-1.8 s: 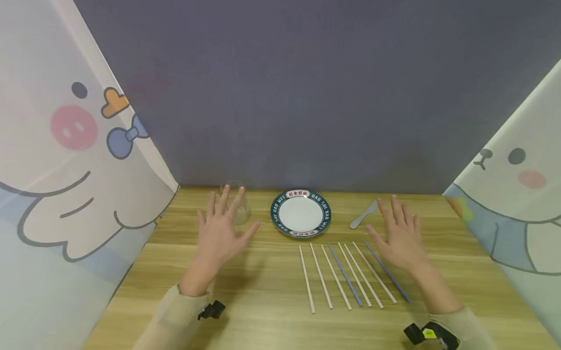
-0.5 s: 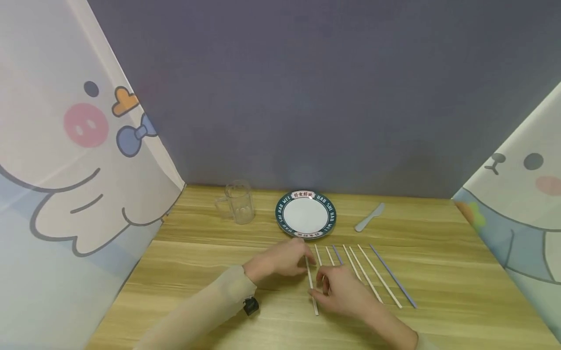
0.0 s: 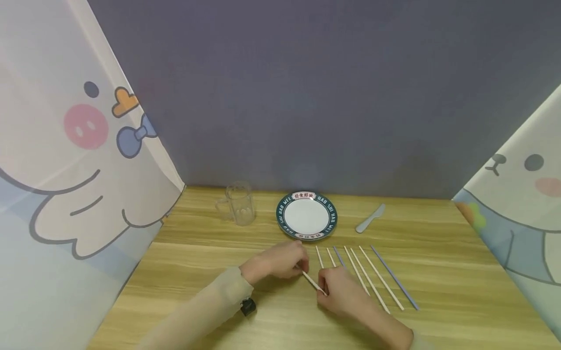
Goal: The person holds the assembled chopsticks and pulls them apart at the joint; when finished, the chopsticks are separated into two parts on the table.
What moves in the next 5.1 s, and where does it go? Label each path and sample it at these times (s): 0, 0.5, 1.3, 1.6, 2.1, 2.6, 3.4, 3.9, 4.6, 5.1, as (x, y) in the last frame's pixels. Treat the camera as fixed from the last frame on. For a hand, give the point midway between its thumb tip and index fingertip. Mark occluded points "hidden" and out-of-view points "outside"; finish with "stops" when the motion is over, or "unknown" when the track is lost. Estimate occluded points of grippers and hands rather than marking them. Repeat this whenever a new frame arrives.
white chopstick half: (303, 272) (303, 255) (302, 250) (308, 249) (312, 248) stops
white chopstick half: (323, 291) (329, 261) (324, 252) (327, 249) (332, 249) (332, 246) stops
left hand: (303, 278) (314, 266) (313, 261) (314, 259) (320, 258) (320, 254) stops
right hand: (323, 300) (330, 271) (320, 263) (322, 259) (326, 259) (325, 254) stops

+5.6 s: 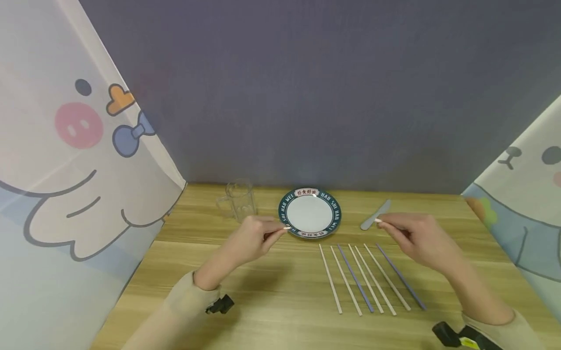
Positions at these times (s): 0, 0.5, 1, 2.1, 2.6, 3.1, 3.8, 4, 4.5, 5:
white chopstick half: (289, 239) (268, 232) (268, 235) (265, 242) (261, 241) stops
white chopstick half: (384, 223) (405, 231) (413, 240) (411, 252) (415, 253) stops
white chopstick half: (324, 260) (324, 260) (324, 260) (324, 260) (324, 260) (324, 260) (326, 269) (324, 270) (318, 249) (316, 237)
white chopstick half: (336, 295) (336, 295) (336, 295) (336, 295) (336, 295) (336, 295) (337, 297) (337, 296) (340, 257) (340, 240)
right hand: (374, 232) (403, 233) (414, 245) (410, 257) (405, 248) (367, 255) (335, 299) (337, 299) (345, 268) (341, 249)

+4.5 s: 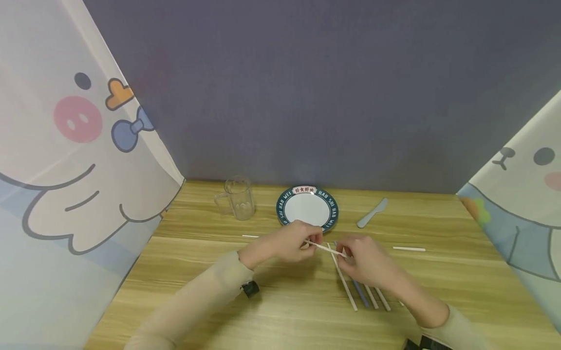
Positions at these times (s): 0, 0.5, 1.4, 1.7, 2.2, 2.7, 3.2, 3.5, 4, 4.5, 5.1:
white chopstick half: (316, 245) (314, 233) (318, 238) stops
white chopstick half: (337, 253) (337, 236) stops
left hand: (318, 252) (323, 241) stops
right hand: (342, 264) (338, 245) stops

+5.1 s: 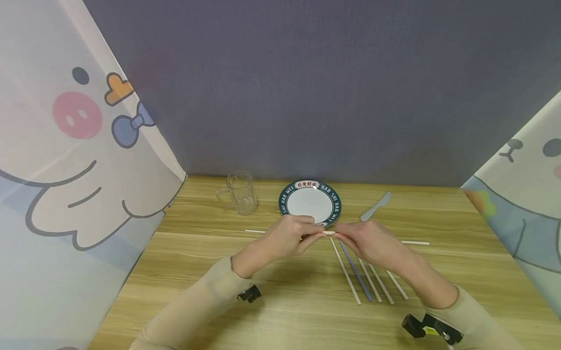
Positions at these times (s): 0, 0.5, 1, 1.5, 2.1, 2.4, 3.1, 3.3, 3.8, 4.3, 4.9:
white chopstick half: (319, 233) (319, 233) (320, 233) (318, 232) (316, 233) (316, 233) (316, 234) (317, 234) (318, 235) (304, 223) (272, 224)
white chopstick half: (339, 233) (338, 233) (340, 233) (337, 233) (336, 234) (337, 234) (337, 234) (337, 235) (338, 236) (376, 227) (413, 219)
left hand: (326, 239) (325, 239) (325, 240) (324, 239) (322, 241) (323, 241) (323, 242) (323, 241) (324, 243) (311, 230) (276, 227)

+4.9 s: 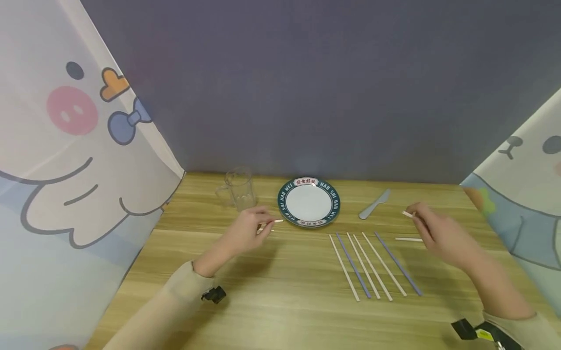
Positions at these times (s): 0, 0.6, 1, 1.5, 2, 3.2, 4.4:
white chopstick half: (271, 223) (262, 241) (264, 243) (265, 241) (253, 240) stops
white chopstick half: (413, 217) (415, 245) (417, 250) (419, 248) (424, 248) stops
white chopstick half: (337, 251) (337, 251) (337, 251) (337, 251) (337, 251) (338, 264) (311, 246)
white chopstick half: (351, 283) (351, 283) (351, 283) (351, 283) (351, 283) (354, 289) (330, 247)
left hand: (275, 224) (264, 246) (265, 248) (266, 245) (305, 243) (338, 267) (318, 254)
right hand: (414, 220) (418, 251) (418, 254) (417, 252) (402, 250) (350, 289) (328, 257)

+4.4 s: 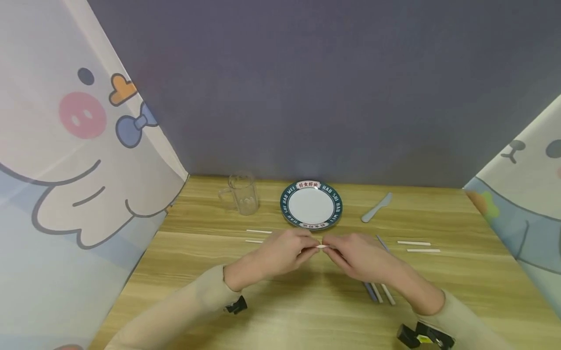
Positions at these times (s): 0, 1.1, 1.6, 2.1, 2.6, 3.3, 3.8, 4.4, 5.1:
white chopstick half: (312, 247) (314, 241) (316, 238) (316, 236) (317, 235) (318, 234) (322, 234) stops
white chopstick half: (331, 247) (333, 241) (335, 238) (337, 236) stops
left hand: (320, 256) (319, 252) (323, 248) (327, 243) stops
right hand: (329, 258) (328, 248) (330, 244) (333, 245) (335, 246) (337, 244) (344, 245) stops

